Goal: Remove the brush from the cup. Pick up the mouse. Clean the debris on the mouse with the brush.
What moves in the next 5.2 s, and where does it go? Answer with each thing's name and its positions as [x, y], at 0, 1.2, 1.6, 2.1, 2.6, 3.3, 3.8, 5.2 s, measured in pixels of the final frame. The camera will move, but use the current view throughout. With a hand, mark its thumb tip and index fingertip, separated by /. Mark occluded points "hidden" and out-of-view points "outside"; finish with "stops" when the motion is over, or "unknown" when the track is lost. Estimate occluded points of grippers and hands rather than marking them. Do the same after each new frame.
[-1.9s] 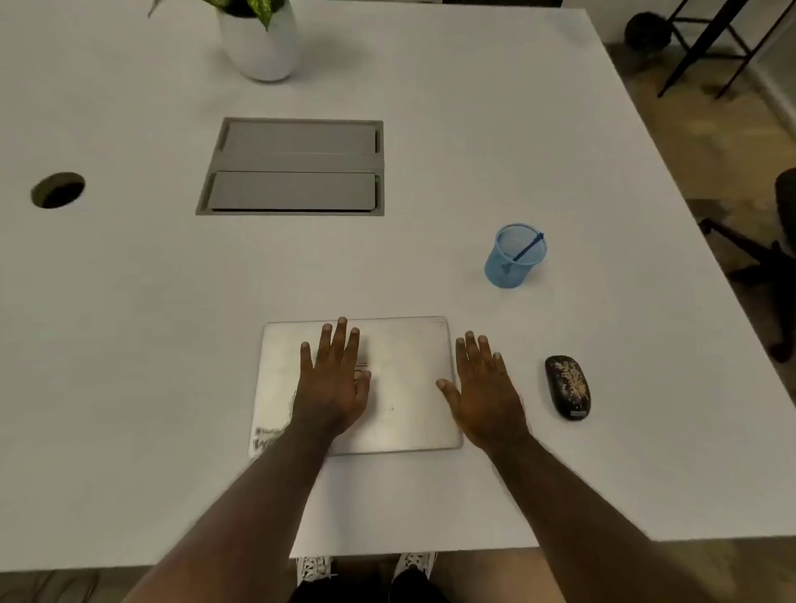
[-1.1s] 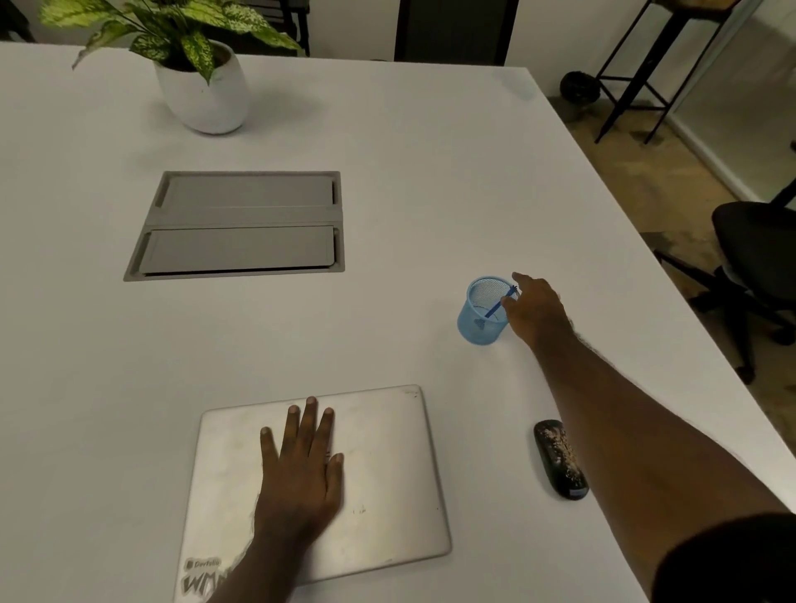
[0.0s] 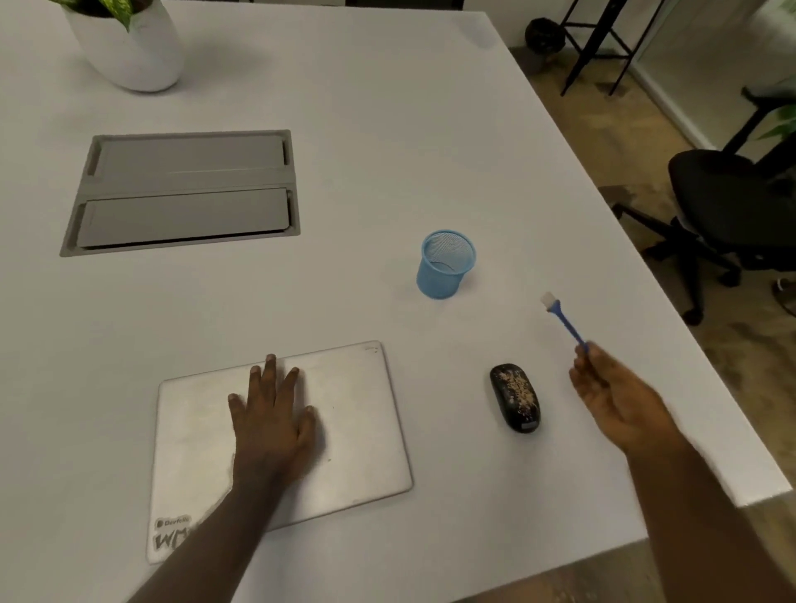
small blue brush with white bristles: [567, 323] [554, 366] [569, 374] [620, 405] outside hidden hidden hidden
black computer mouse: [515, 398] [519, 398] [528, 405] [557, 435] [604, 563] outside outside outside
left hand: [307, 411]/[293, 377] [498, 396]/[513, 396] [507, 397]/[516, 398] [536, 421]/[550, 420] [585, 531]/[605, 540] outside outside outside
right hand: [590, 353]/[581, 347] [557, 392]/[549, 389] [569, 401]/[560, 399] [617, 439]/[603, 435] outside unknown

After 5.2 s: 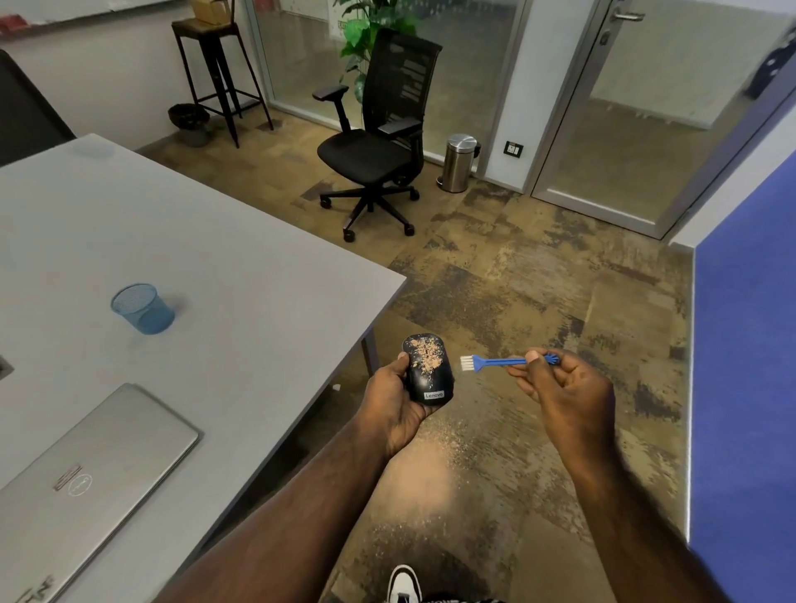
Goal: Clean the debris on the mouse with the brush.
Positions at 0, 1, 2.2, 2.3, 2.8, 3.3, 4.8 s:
small blue brush with white bristles: [507, 362] [503, 358] [507, 331] [501, 333] [502, 327] [484, 327] [512, 362]
black computer mouse: [428, 368] [440, 367] [450, 376] stops
left hand: [406, 357]/[432, 359] [418, 356]/[448, 359] [427, 363]/[454, 367] [427, 363]/[456, 368] [434, 368]/[465, 375] stops
right hand: [534, 354]/[531, 349] [523, 351]/[519, 342] [528, 319]/[523, 315] [522, 321]/[517, 317] [518, 311]/[515, 311] [499, 309]/[496, 311] [527, 345]/[522, 342]

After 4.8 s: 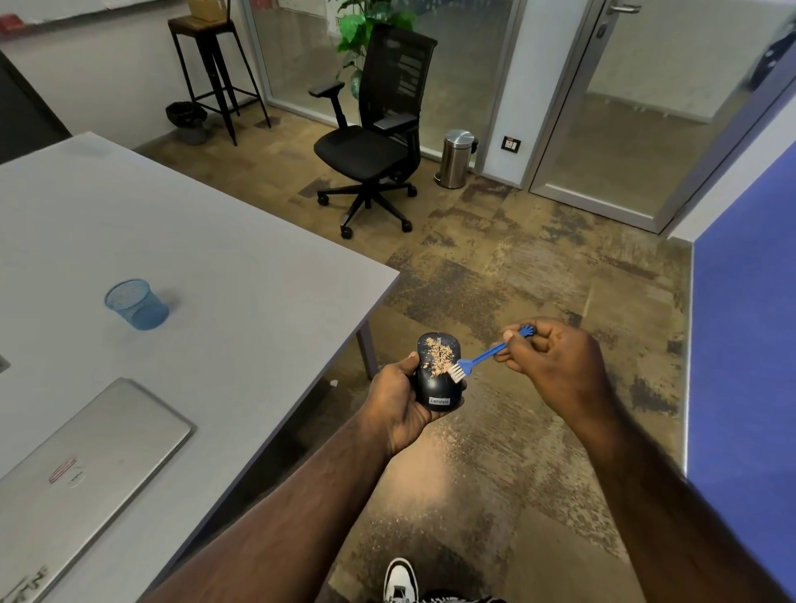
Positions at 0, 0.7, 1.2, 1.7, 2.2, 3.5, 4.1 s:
small blue brush with white bristles: [493, 352] [502, 333] [500, 326] [505, 322] [498, 329] [513, 339] [518, 344]
left hand: [417, 358]/[447, 364] [420, 359]/[456, 366] [422, 359]/[456, 366] [422, 361]/[453, 366] [425, 362]/[459, 369] [426, 355]/[462, 362] [434, 356]/[470, 366]
right hand: [507, 335]/[503, 331] [520, 315]/[517, 312] [517, 308]/[513, 304] [520, 308]/[517, 304] [512, 310]/[510, 314] [535, 325]/[531, 321] [539, 331]/[535, 322]

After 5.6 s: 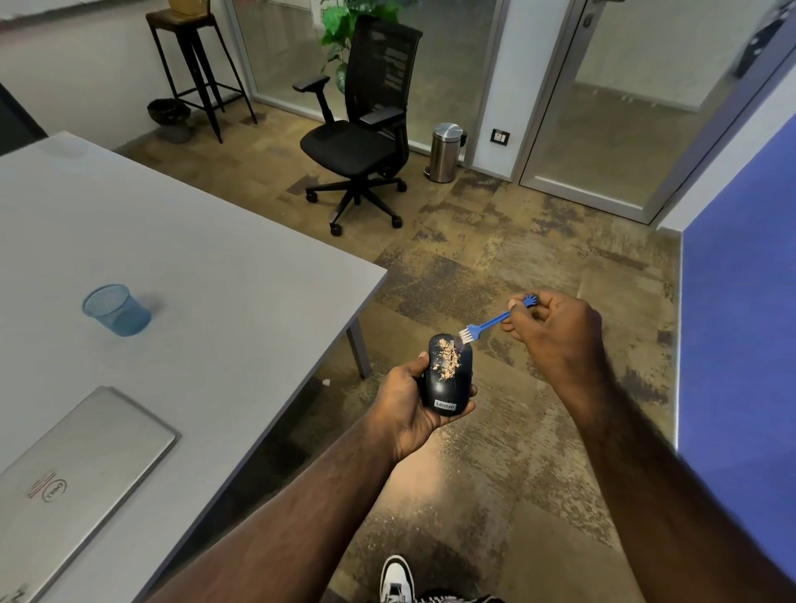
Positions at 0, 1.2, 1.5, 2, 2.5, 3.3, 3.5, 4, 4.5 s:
small blue brush with white bristles: [499, 320] [507, 320] [508, 321] [500, 340] [505, 319] [496, 322] [495, 312] [495, 317] [510, 331]
right hand: [511, 301]/[507, 301] [523, 303]/[519, 304] [528, 302]/[525, 303] [517, 317]/[515, 316] [526, 302]/[521, 303] [515, 303]/[510, 303] [513, 295]/[508, 295] [510, 296]/[505, 295] [529, 311]/[526, 309]

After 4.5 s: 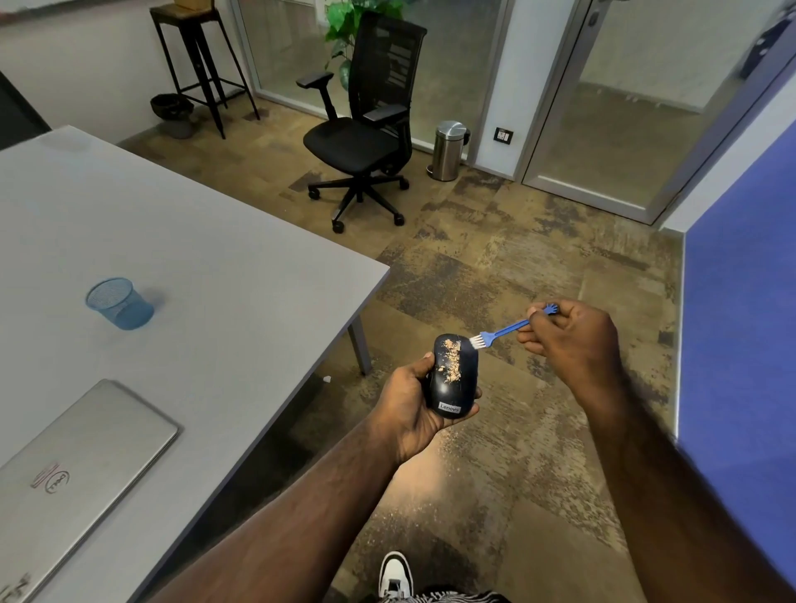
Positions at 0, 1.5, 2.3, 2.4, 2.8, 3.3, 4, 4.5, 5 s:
small blue brush with white bristles: [514, 327] [494, 364] [514, 360] [526, 347] [516, 345] [512, 333] [505, 325] [503, 332] [507, 314]
black computer mouse: [453, 375] [447, 362] [445, 360] [447, 361] [449, 364] [451, 366] stops
left hand: [432, 360]/[467, 368] [424, 346]/[462, 352] [424, 344]/[461, 349] [425, 345]/[467, 356] [426, 348]/[467, 359] [428, 349]/[469, 360] [430, 349]/[473, 362] stops
right hand: [533, 308]/[530, 306] [514, 348]/[510, 333] [532, 348]/[529, 332] [547, 336]/[546, 321] [538, 328]/[536, 318] [531, 317]/[526, 309] [529, 304]/[523, 303] [521, 309]/[516, 310] [528, 291]/[527, 295]

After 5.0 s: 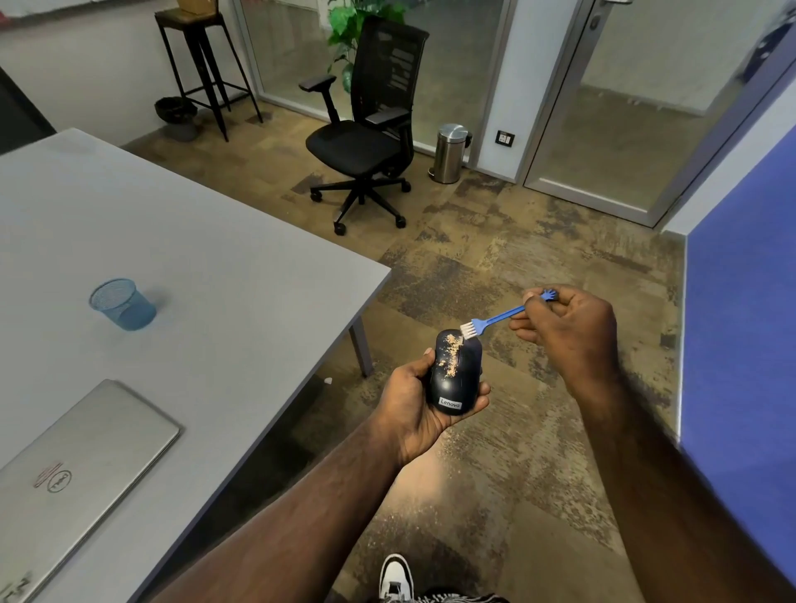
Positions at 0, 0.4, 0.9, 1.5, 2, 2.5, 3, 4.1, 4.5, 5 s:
small blue brush with white bristles: [507, 315] [513, 317] [520, 324] [468, 379] [505, 329] [512, 326] [514, 313] [475, 335] [511, 312] [518, 313]
right hand: [529, 292]/[527, 296] [531, 296]/[527, 297] [542, 304]/[539, 307] [487, 367]/[479, 356] [524, 315]/[520, 305] [534, 310]/[529, 302] [538, 297]/[533, 292] [493, 318]/[489, 310] [527, 294]/[525, 289] [539, 298]/[534, 291]

